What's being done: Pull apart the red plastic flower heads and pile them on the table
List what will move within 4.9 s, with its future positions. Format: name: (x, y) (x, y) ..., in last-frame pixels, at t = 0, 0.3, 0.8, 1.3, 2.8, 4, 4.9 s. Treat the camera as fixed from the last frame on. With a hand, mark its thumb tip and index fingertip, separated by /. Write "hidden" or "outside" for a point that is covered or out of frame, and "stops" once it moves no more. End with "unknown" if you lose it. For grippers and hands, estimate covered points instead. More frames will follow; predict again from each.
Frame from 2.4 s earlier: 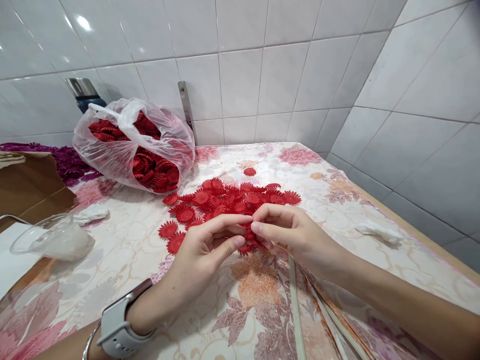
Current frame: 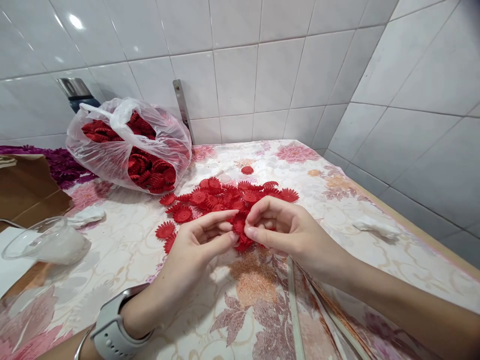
right hand: (241, 231)/(253, 227) (241, 240)/(256, 228) (241, 242)/(256, 230) (242, 245)/(255, 230) (248, 242)/(247, 238) (248, 235)/(253, 246) (253, 210)/(269, 224)

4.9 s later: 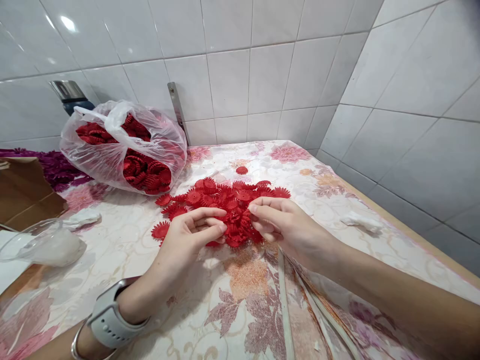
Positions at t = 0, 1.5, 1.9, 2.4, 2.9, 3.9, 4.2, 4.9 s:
stack of red plastic flower heads: (237, 222) (239, 228) (237, 229) (236, 235) (237, 235) (240, 241) (240, 235) (236, 241)
left hand: (230, 225)/(228, 216) (231, 237)/(233, 226) (228, 235)/(230, 224) (230, 242)/(236, 231) (234, 236)/(233, 230) (232, 235)/(220, 259) (230, 235)/(214, 256) (229, 234)/(217, 254)
right hand: (244, 208)/(259, 221) (257, 217)/(265, 228) (250, 216)/(259, 226) (240, 243)/(249, 246) (237, 244)/(246, 253) (248, 229)/(267, 236) (247, 231)/(265, 236) (240, 231)/(261, 248)

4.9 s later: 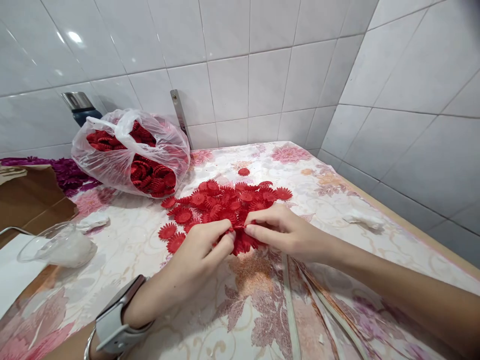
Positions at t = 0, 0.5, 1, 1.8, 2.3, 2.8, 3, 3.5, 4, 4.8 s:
stack of red plastic flower heads: (241, 238) (239, 225) (213, 233) (242, 275) stops
red plastic flower head: hidden hidden (357, 131) (247, 233) (243, 242) (244, 238) (243, 240) (246, 246) (245, 258) (246, 265)
left hand: (233, 231)/(223, 251) (230, 221)/(225, 243) (211, 218)/(215, 240) (242, 238)/(244, 257) (241, 243)/(242, 252) (244, 246)/(241, 254) (241, 247)/(239, 255) (238, 237)/(241, 242) (239, 242)/(241, 249) (242, 252)/(243, 266)
right hand: (244, 228)/(265, 245) (247, 205)/(265, 227) (311, 140)/(343, 169) (261, 236)/(235, 230) (251, 236)/(239, 234) (251, 238)/(258, 235) (248, 235)/(261, 240) (249, 237)/(262, 243) (254, 251)/(259, 256) (255, 256)/(259, 260)

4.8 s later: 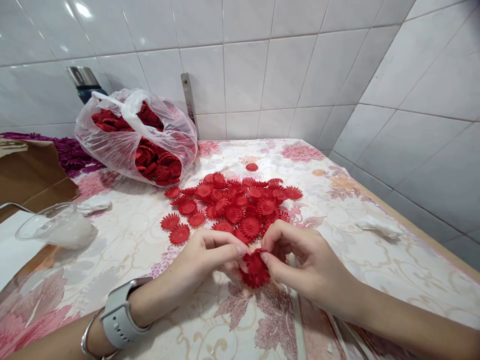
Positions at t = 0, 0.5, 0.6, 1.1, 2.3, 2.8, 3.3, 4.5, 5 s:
stack of red plastic flower heads: (253, 277) (253, 277) (253, 277) (253, 277) (250, 274) (255, 244) (253, 250) (247, 237) (250, 241)
red plastic flower head: (255, 264) (256, 247) (250, 248) (253, 247) hidden hidden hidden hidden hidden
left hand: (251, 250)/(252, 265) (247, 235)/(248, 251) (247, 236)/(249, 253) (253, 247)/(253, 256) (213, 205)/(217, 201) (250, 252)/(247, 265) (250, 258)/(254, 269) (245, 242)/(234, 255) (248, 245)/(238, 261)
right hand: (264, 255)/(270, 261) (268, 245)/(269, 253) (261, 253)/(261, 260) (258, 252)/(255, 257) (255, 283)/(255, 281) (264, 259)/(259, 265) (257, 247)/(259, 255) (274, 211)/(285, 227) (280, 213)/(268, 212)

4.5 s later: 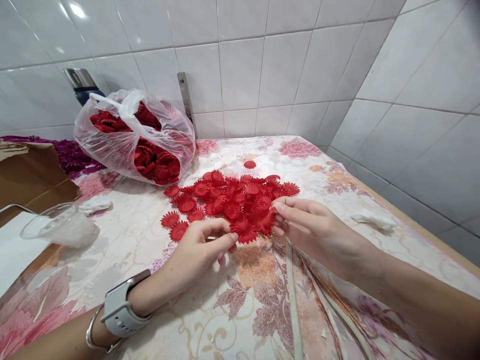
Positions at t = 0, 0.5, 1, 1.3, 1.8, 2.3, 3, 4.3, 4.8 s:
stack of red plastic flower heads: (244, 231) (247, 235) (250, 236) (251, 241) (252, 246) (252, 249) (256, 248) (251, 249) (253, 243)
left hand: (242, 236)/(232, 249) (245, 239)/(236, 255) (246, 242)/(249, 252) (248, 246)/(247, 256) (250, 253)/(247, 260) (248, 253)/(247, 260) (253, 257)/(249, 265) (262, 260)/(254, 266) (251, 252)/(244, 268)
right hand: (269, 206)/(279, 221) (275, 207)/(263, 206) (262, 236)/(254, 244) (258, 235)/(253, 242) (253, 241)/(254, 247) (252, 245)/(253, 248) (256, 243)/(258, 247) (258, 246)/(260, 261) (259, 230)/(266, 244)

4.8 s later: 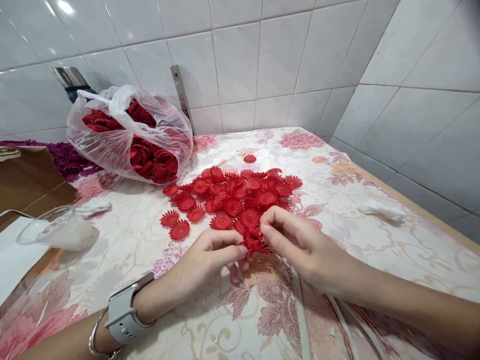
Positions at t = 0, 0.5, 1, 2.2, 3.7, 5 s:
stack of red plastic flower heads: (254, 241) (251, 227) (249, 235) (251, 248) (252, 226) (251, 257)
left hand: (253, 250)/(246, 268) (247, 243)/(243, 264) (243, 242)/(240, 259) (247, 252)/(244, 270) (243, 238)/(239, 249) (264, 258)/(255, 275)
right hand: (260, 227)/(268, 241) (264, 210)/(289, 226) (256, 227)/(266, 244) (255, 250)/(260, 253) (260, 217)/(268, 225) (252, 247)/(267, 254)

